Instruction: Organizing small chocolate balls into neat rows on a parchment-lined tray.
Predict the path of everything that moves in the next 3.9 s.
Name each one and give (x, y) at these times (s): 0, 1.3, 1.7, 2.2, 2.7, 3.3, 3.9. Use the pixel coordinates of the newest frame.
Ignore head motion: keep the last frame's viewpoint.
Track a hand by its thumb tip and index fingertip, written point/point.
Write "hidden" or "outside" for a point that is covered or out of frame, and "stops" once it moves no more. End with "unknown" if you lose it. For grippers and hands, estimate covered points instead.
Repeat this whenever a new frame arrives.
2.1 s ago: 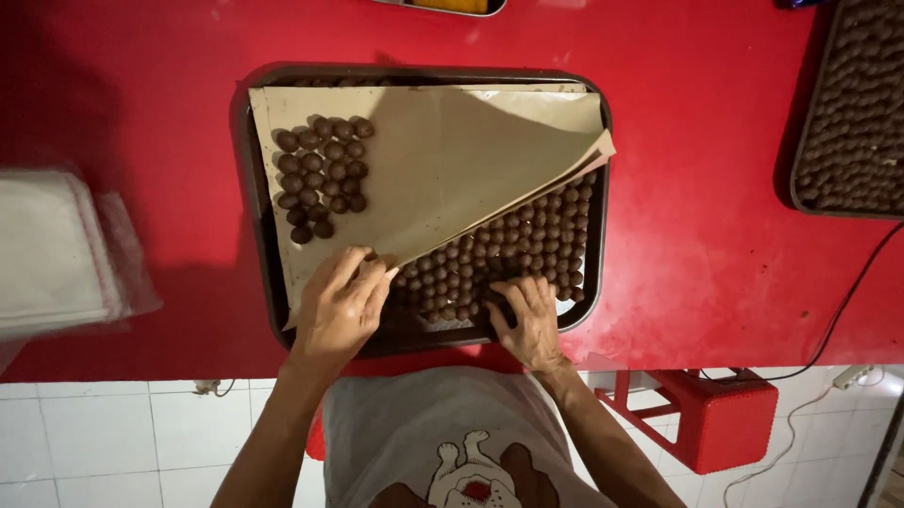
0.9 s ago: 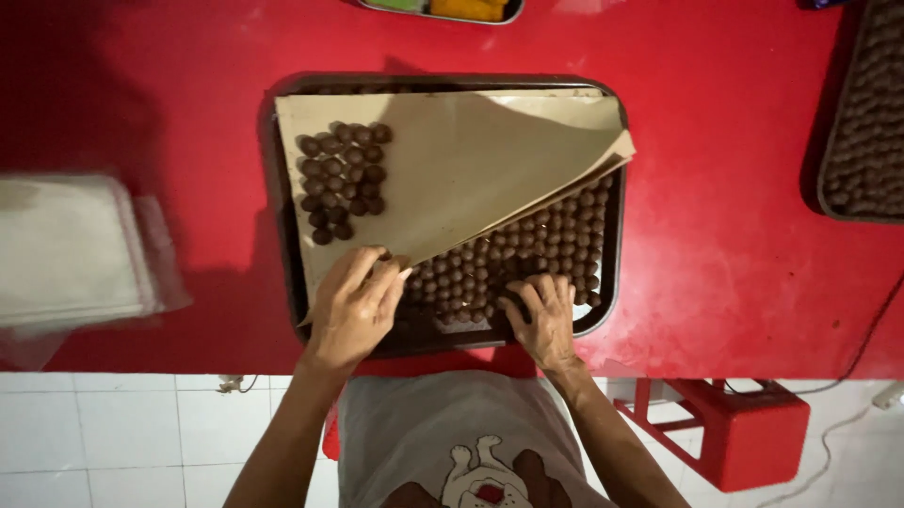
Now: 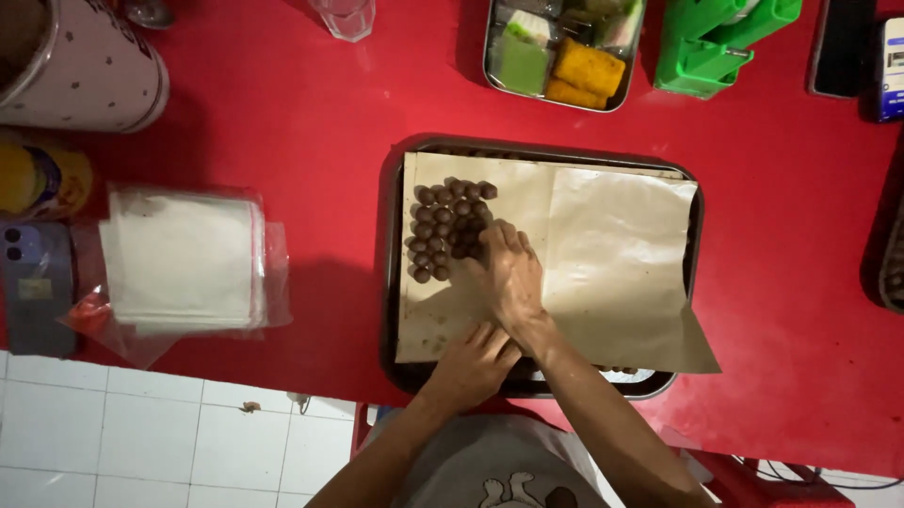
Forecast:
brown parchment paper sheets: (548, 261) (578, 253) (577, 242) (579, 239) (578, 239) (568, 234) (568, 228)
left hand: (512, 352)/(518, 343) (534, 321)/(525, 322) (531, 308)/(523, 308) (533, 294)/(525, 297) (529, 293)/(520, 296) (520, 288)/(518, 291) (506, 262)/(512, 269)
right hand: (466, 264)/(481, 240) (591, 385)/(610, 377) (586, 381)/(596, 383) (589, 385)/(600, 388) (537, 374)/(555, 373) (509, 383)/(522, 377) (474, 381)/(487, 376)

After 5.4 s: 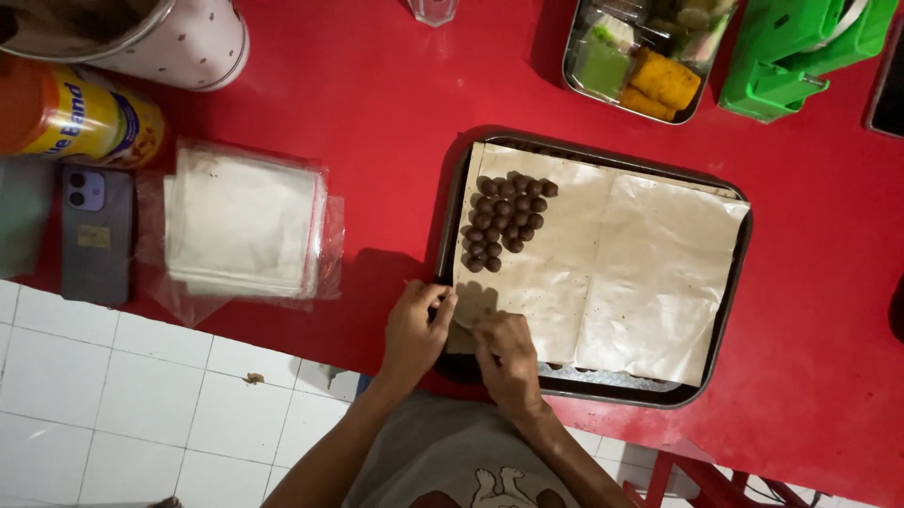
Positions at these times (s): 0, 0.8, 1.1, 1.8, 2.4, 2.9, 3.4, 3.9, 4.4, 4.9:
brown parchment paper sheets: (593, 265) (590, 254) (578, 248) (567, 248) (554, 220) (553, 220) (546, 217) (540, 231) stops
left hand: (454, 298)/(452, 291) (478, 294)/(484, 271) (471, 293)/(477, 270) (480, 195)/(473, 196) (493, 197)/(493, 198) (518, 222)/(526, 214) (511, 214)/(520, 211) (497, 258)/(504, 207) (505, 271)/(504, 219) (522, 258)/(503, 215)
right hand: (479, 332)/(474, 328) (493, 209)/(484, 184) (478, 191)/(477, 177) (523, 185)/(525, 165) (548, 132)/(547, 111) (534, 130)/(527, 113) (498, 177)/(472, 178) (492, 170)/(463, 169) (481, 214)/(457, 217) (492, 137)/(478, 115)

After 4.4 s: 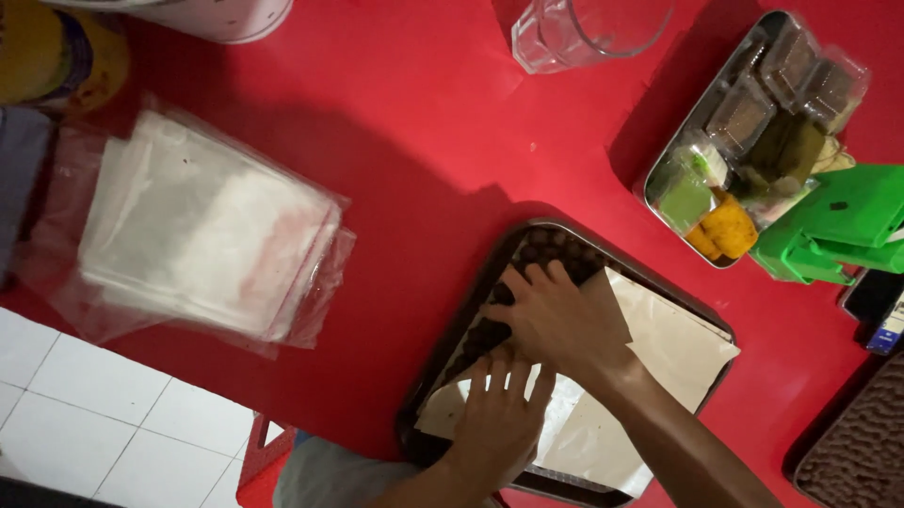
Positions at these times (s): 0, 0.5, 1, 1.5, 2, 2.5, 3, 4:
brown parchment paper sheets: (582, 387) (586, 385) (615, 383) (646, 383) (650, 389) (651, 386) (646, 390) (620, 395)
small cluster of chocolate balls: hidden hidden hidden hidden hidden hidden (599, 350) (566, 353)
left hand: (523, 400)/(547, 353) (548, 393)/(549, 350) (555, 348)/(562, 338) (575, 388)/(588, 370) (576, 420)/(581, 385) (570, 405)/(580, 378) (555, 346)/(561, 331) (497, 366)/(489, 350)
right hand: (514, 325)/(482, 312) (566, 260)/(560, 231) (675, 287)/(679, 267) (703, 306)/(708, 287) (677, 300)/(686, 285) (657, 300)/(664, 287) (706, 340)/(704, 328) (543, 391)/(547, 358)

